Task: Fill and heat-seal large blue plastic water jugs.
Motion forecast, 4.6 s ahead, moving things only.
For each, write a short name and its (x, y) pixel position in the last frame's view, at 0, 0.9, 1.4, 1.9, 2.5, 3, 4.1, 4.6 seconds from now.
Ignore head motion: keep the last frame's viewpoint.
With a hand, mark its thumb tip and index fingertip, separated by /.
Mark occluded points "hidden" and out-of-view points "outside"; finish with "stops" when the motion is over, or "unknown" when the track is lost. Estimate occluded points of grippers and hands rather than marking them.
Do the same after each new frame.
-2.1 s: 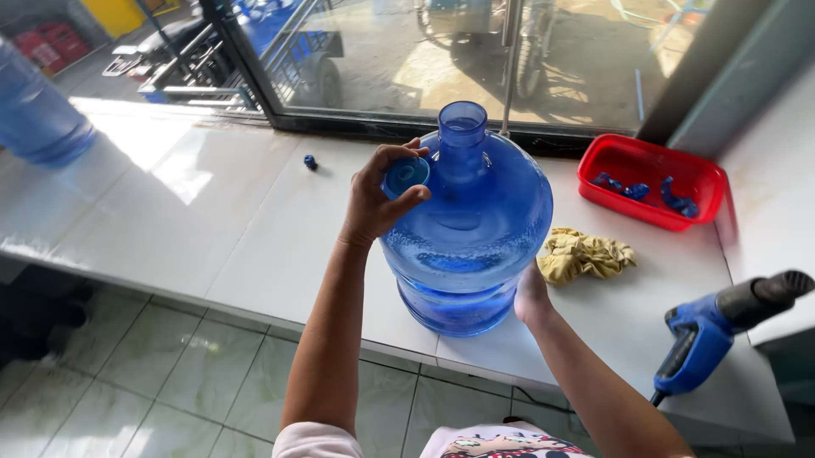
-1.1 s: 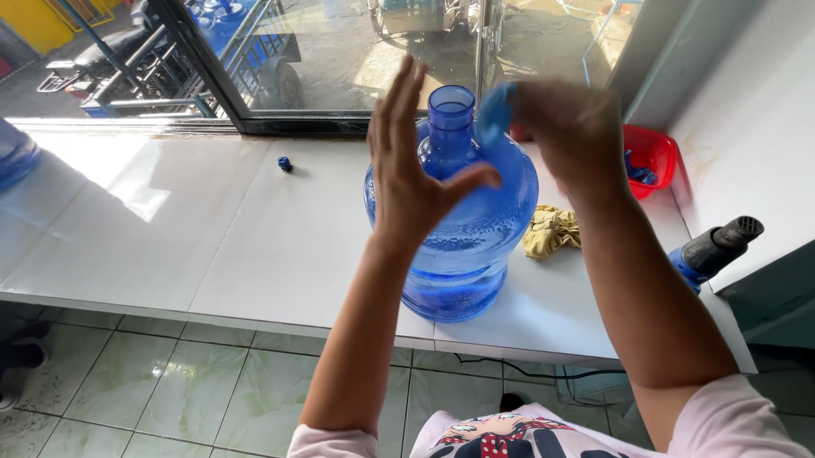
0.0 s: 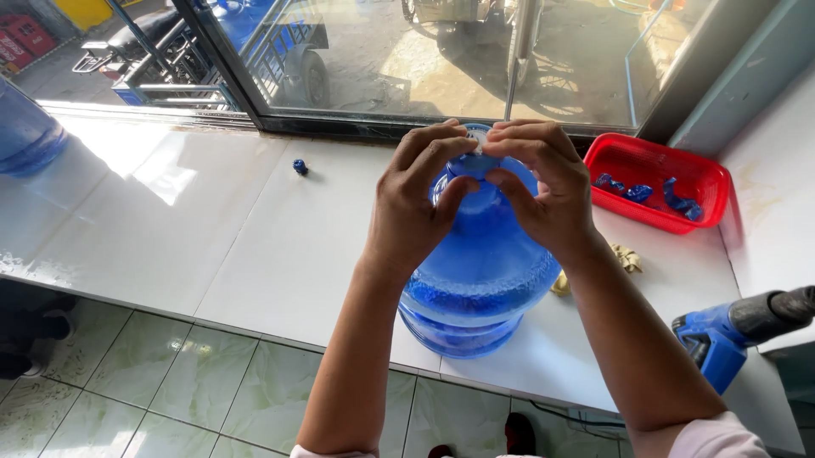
large blue water jug: (474, 254) (443, 237) (427, 219) (429, 217) (454, 240) stops
blue jug cap: (474, 150) (437, 131) stops
yellow rag: (618, 261) (618, 261) (618, 261) (525, 238) (534, 266) stops
blue plastic shrink seal: hidden hidden hidden hidden hidden hidden outside (763, 298)
left hand: (479, 180)/(473, 142) (370, 240)/(374, 192) (406, 274)/(352, 233) (396, 280)/(352, 233) (704, 425)/(712, 399) outside outside (723, 283)/(733, 236)
right hand: (482, 173)/(488, 150) (523, 262)/(546, 217) (535, 237)/(575, 210) (504, 272)/(495, 244) (618, 382)/(638, 352) outside outside (741, 268)/(711, 244)

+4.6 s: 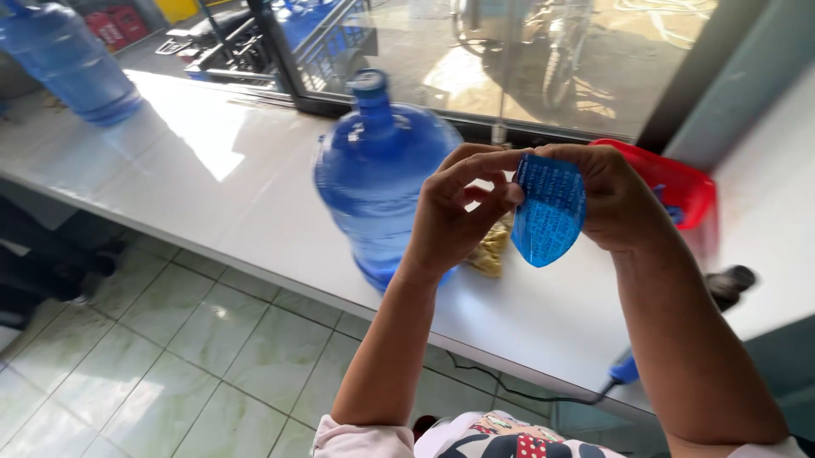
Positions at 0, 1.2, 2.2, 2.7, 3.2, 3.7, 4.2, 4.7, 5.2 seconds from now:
blue plastic shrink seal: (549, 207) (361, 84) (370, 80) (375, 87) (379, 84) (376, 88) (384, 85) (378, 92) (386, 96)
left hand: (516, 190)/(518, 152) (365, 81)/(364, 65) (364, 101)/(357, 68) (376, 119)/(352, 61) (387, 107)/(397, 83) (403, 109)/(385, 85) (376, 106)/(406, 85) (396, 122)/(398, 97) (407, 124)/(400, 102)
right hand: (542, 187)/(525, 169) (364, 58)/(385, 42) (397, 79)/(389, 70) (386, 102)/(386, 77) (381, 117)/(419, 63) (386, 88)/(381, 74) (433, 59)/(417, 57) (396, 94)/(389, 77) (423, 138)/(422, 114)

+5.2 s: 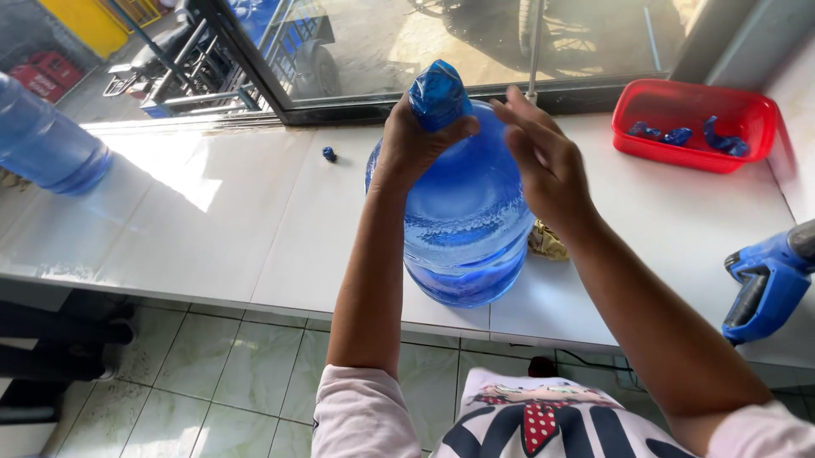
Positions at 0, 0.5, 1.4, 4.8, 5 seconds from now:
blue plastic shrink seal: (439, 95) (425, 87) stops
blue and black heat gun: (770, 280) (770, 280) (809, 253) (686, 82) (678, 78)
left hand: (476, 124)/(454, 98) (577, 226)/(543, 178) (765, 282)/(733, 282) (440, 115)/(392, 42) (403, 68)/(416, 42)
right hand: (508, 138)/(497, 109) (596, 215)/(594, 181) (773, 314)/(754, 298) (775, 156)/(729, 192) (758, 162)/(726, 195)

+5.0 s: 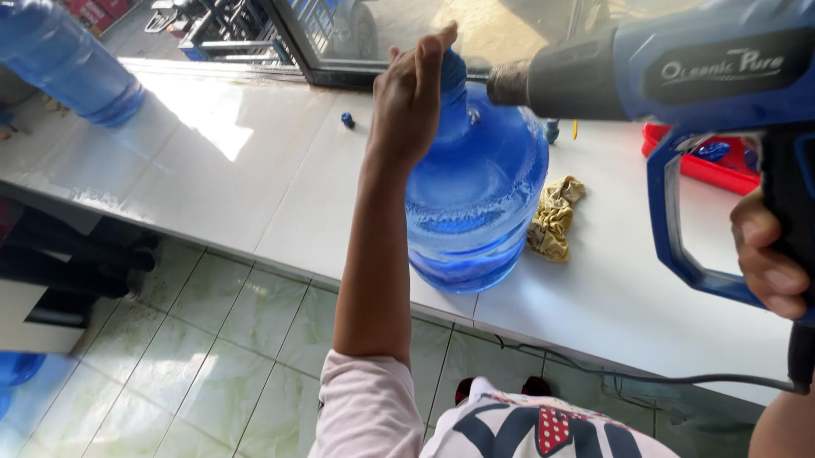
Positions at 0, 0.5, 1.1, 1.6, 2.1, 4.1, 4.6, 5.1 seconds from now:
blue and black heat gun: (719, 95) (732, 88) (748, 77) (717, 82) (692, 85) hidden hidden (664, 252)
left hand: (418, 47)/(442, 19) (437, 12)/outside outside/(451, 16) (414, 20)/(435, 29) (407, 13)/(405, 33) (254, 75)/(265, 44) (303, 95)/(305, 55) (440, 92)/(429, 43)

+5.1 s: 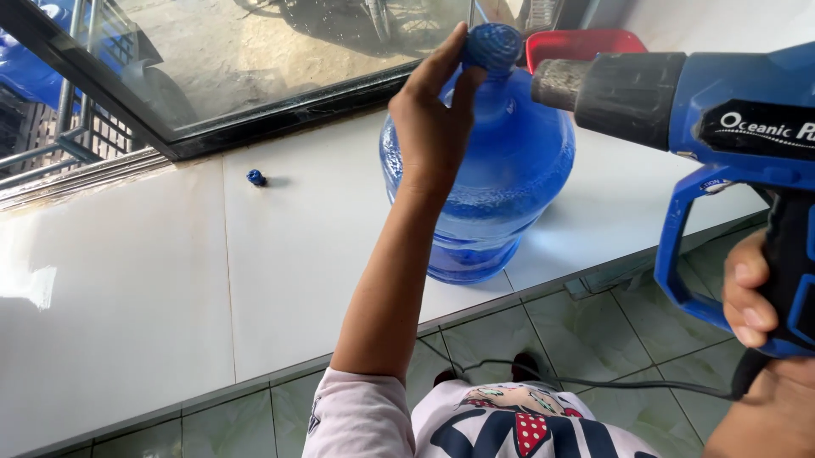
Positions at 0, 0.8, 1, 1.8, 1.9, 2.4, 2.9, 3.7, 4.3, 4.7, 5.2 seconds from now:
large blue water jug: (486, 172) (486, 172) (486, 172) (486, 172) (486, 172) (486, 172) (486, 172) (489, 197) (468, 211) (463, 191) (469, 190)
blue and black heat gun: (739, 134) (732, 79) (771, 66) (706, 148) (704, 153) (704, 175) stops
left hand: (483, 73)/(461, 22) (452, 457)/outside unknown
right hand: (796, 268)/(746, 279) (807, 157)/(744, 178) outside/(777, 126) (718, 189)/(684, 190) (717, 193)/(684, 197) (715, 198)/(724, 188) (647, 133)/(635, 83) (530, 173)/(536, 116) (545, 227)/(523, 163) (550, 190)/(518, 139) (555, 180)/(520, 141)

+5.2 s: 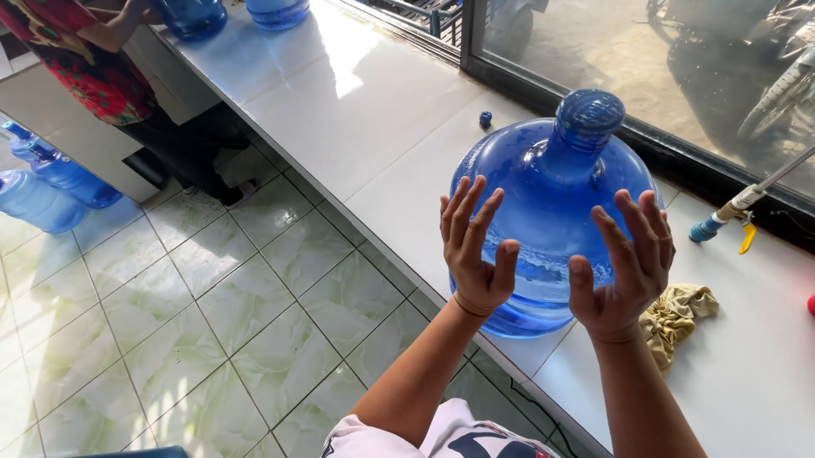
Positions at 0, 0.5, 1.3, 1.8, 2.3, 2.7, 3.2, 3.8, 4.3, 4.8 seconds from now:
large blue water jug: (548, 223) (543, 214) (467, 132) (495, 121) (488, 123) stops
large blue water jug: (191, 15) (191, 15) (191, 15) (191, 15) (191, 15) outside (435, 143) (736, 293) (772, 288) outside
left hand: (512, 235)/(501, 188) (502, 230)/(492, 185) (421, 114)/(416, 86) (448, 91)/(446, 63) (314, 27)/(283, 2) (270, 44)/(259, 33) (346, 157)/(293, 132) (682, 214)/(646, 152) (716, 214)/(688, 154) (700, 205)/(674, 148)
right hand: (579, 250)/(595, 206) (565, 246)/(584, 204) (457, 137)/(483, 102) (471, 110)/(501, 74) (352, 32)/(389, 13) (375, 76)/(411, 62) (406, 202)/(475, 165) (684, 330)/outside (700, 338)/outside (811, 251)/(784, 249)

